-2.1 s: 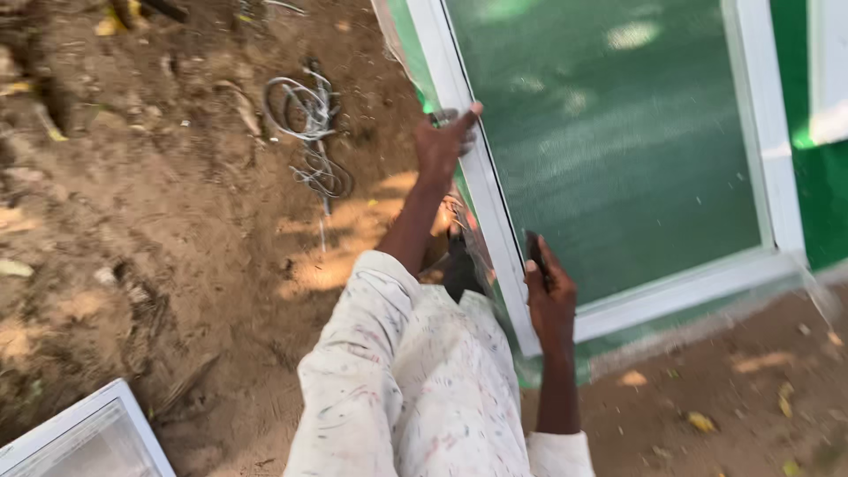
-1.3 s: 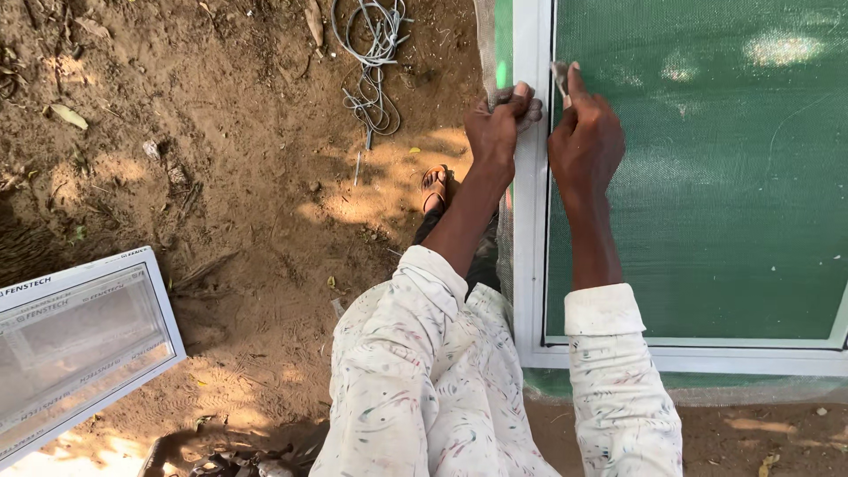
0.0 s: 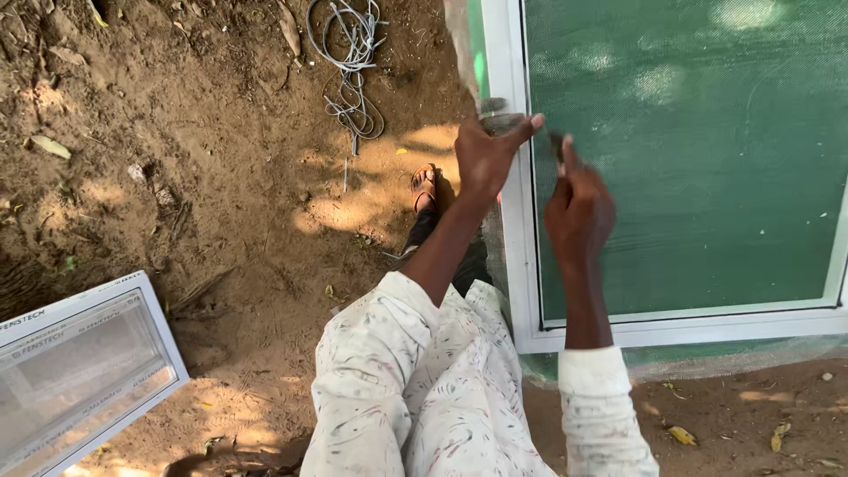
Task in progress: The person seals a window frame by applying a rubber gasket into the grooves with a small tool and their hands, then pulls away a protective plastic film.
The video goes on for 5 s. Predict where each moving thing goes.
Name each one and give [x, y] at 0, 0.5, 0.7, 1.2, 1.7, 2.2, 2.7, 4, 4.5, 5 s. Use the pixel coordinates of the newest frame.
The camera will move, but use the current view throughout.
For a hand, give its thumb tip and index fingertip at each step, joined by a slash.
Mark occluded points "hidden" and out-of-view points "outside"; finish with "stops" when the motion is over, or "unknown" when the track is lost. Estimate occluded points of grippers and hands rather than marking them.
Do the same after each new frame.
small dark flat blade tool: [556, 148] [541, 140] [546, 193] [573, 190] [552, 195] [554, 309] [555, 254] [534, 299] [523, 255] [525, 258]
white window frame with mesh screen: [686, 126] [688, 145] [688, 148] [699, 144] [699, 185] [688, 224] [665, 274] [656, 245] [651, 252] [652, 257]
left hand: [536, 123]/[510, 116] [505, 111]/[511, 118] [492, 110]/[496, 122] [540, 178]/[521, 174] [515, 168]/[516, 174] [510, 173]/[514, 166] [518, 239]/[517, 242] [496, 217]/[490, 214] [503, 234]/[503, 238] [503, 236]/[504, 238]
right hand: [561, 173]/[565, 140] [556, 169]/[555, 133] [559, 218]/[559, 182] [587, 212]/[589, 185] [570, 217]/[569, 182] [567, 331]/[558, 300] [565, 270]/[569, 248] [550, 323]/[541, 300] [537, 273]/[534, 251] [536, 276]/[537, 255]

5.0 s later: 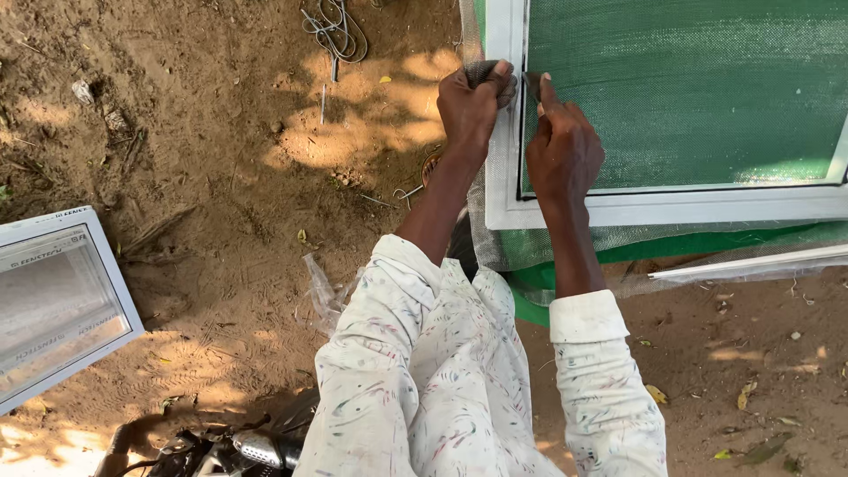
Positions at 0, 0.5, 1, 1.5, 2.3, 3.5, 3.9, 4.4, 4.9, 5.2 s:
small dark flat blade tool: [534, 85] [530, 138] [541, 117] [532, 131] [536, 136] [521, 209] [548, 200] [569, 130] [529, 125] [539, 106]
white window frame with mesh screen: [689, 73] [692, 77] [697, 73] [691, 81] [688, 71] [678, 74] [689, 31] outside outside outside
left hand: [507, 66]/[507, 74] [495, 68]/[497, 69] [524, 108]/[505, 108] [501, 100]/[502, 104] [500, 141]/[501, 146] [480, 144]/[485, 152] [537, 109]/[503, 139] [514, 71]/[519, 72] [493, 60]/[474, 82] [480, 52]/[498, 66]
right hand: [545, 110]/[549, 79] [547, 156]/[544, 118] [553, 138]/[555, 106] [547, 150]/[541, 121] [547, 153]/[552, 122] [534, 240]/[533, 202] [563, 225]/[565, 187] [561, 148]/[569, 122] [527, 143]/[535, 149] [537, 125]/[537, 133]

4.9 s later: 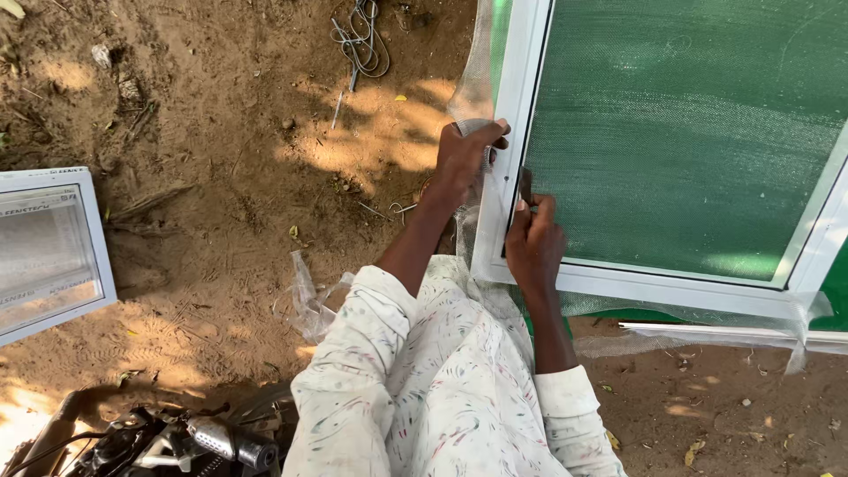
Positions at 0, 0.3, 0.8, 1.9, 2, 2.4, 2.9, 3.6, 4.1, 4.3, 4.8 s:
small dark flat blade tool: [526, 187] [538, 174] [535, 125] [529, 140] [526, 143] [518, 142] [519, 155] hidden hidden hidden [508, 455]
smartphone in a yellow case: hidden hidden hidden hidden hidden hidden hidden hidden hidden [393, 444] [439, 439]
white window frame with mesh screen: [689, 113] [693, 104] [705, 90] [717, 40] [719, 38] [703, 50] [706, 17] outside stops
left hand: [504, 124]/[484, 137] [493, 121]/[507, 133] [511, 107]/[528, 98] [496, 108]/[506, 107] [498, 110]/[505, 110] [493, 105]/[499, 110] [491, 116]/[506, 125] [461, 218]/[472, 218] [400, 245]/[393, 227] [401, 338]/[424, 310] outside/[473, 459]
right hand: [523, 203]/[529, 208] [534, 190]/[533, 195] [530, 140]/[532, 143] [524, 152]/[528, 157] [520, 155]/[527, 158] [513, 155]/[517, 156] [514, 169]/[511, 166] [454, 402]/[455, 385] unknown

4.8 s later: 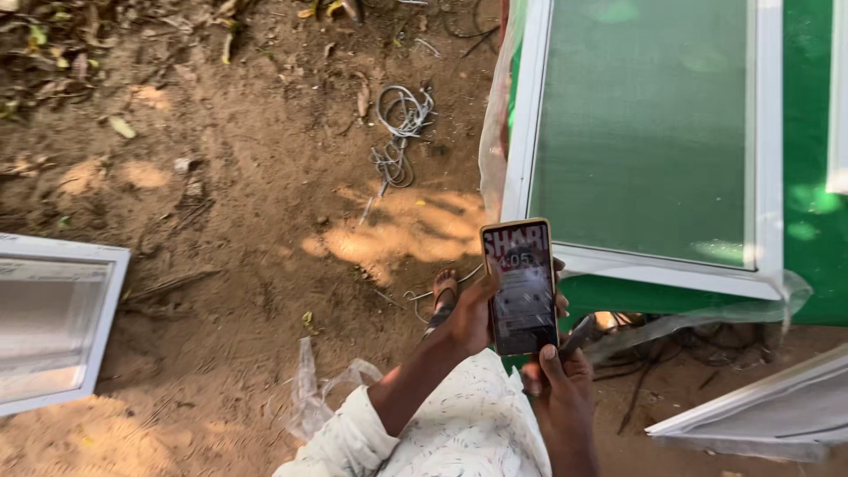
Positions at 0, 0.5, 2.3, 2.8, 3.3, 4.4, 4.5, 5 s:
small dark flat blade tool: [576, 338] [563, 376] hidden hidden hidden [547, 219] [552, 221] [587, 214]
smartphone in a yellow case: [521, 286] [485, 338] hidden hidden hidden hidden hidden hidden
white window frame with mesh screen: [649, 99] [649, 99] [649, 99] [649, 99] [649, 99] [645, 150] [645, 153] [639, 174]
left hand: [492, 268]/[557, 265] [442, 309]/[516, 301] [561, 436]/[543, 434] [551, 429]/[538, 425] [555, 419]/[548, 413] [516, 212]/[496, 216] [517, 210]/[498, 211] [526, 234]/[513, 226]
right hand: [549, 348]/[545, 337] [550, 380]/[537, 374] unknown

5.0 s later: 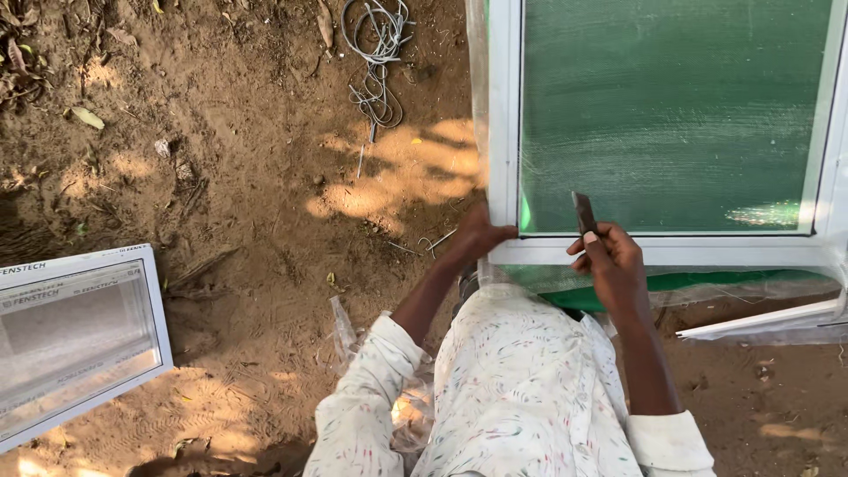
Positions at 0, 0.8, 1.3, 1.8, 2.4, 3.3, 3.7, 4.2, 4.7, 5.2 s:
small dark flat blade tool: [584, 217] [661, 247] [579, 253] [574, 256] [570, 257] [578, 258] [575, 259] [573, 258] [568, 263] [561, 251]
white window frame with mesh screen: [669, 86] [714, 112] [699, 125] [686, 130] [699, 129] [715, 157] [708, 157] [711, 151] [706, 154] [669, 60]
left hand: [517, 233]/[502, 219] [532, 240]/[501, 226] [553, 248]/[523, 220] [570, 239]/[532, 226] [573, 234]/[536, 221] [566, 236]/[536, 224] [575, 242]/[540, 225] [576, 240]/[540, 224] [571, 244]/[537, 228] [557, 239]/[528, 220]
right hand: [587, 235]/[581, 230] [666, 276]/[683, 241] [594, 264]/[600, 280] [582, 268]/[589, 283] [573, 272]/[579, 285] [589, 273]/[591, 284] [582, 272]/[588, 290] [576, 274]/[581, 288] [571, 278]/[576, 292] [569, 271]/[579, 260]

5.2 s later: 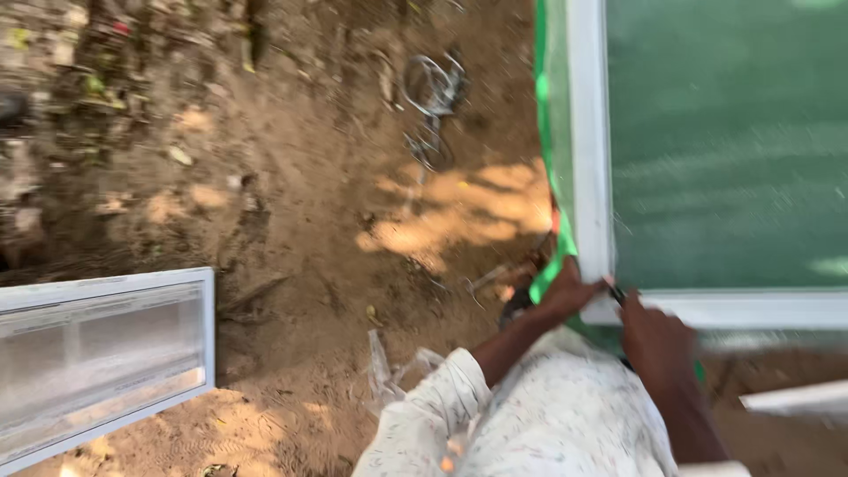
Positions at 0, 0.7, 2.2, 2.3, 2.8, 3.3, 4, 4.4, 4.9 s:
white window frame with mesh screen: [729, 119] [756, 191] [739, 201] [739, 198] [726, 204] [742, 208] [735, 212] [745, 217] [740, 217]
right hand: [626, 316]/[636, 306] [626, 296]/[636, 310] [619, 297]/[629, 309] [621, 294]/[629, 310] [618, 297]/[625, 303] [623, 296]/[629, 308] [616, 302]/[625, 310] [624, 296]/[628, 307] [615, 301]/[623, 305]

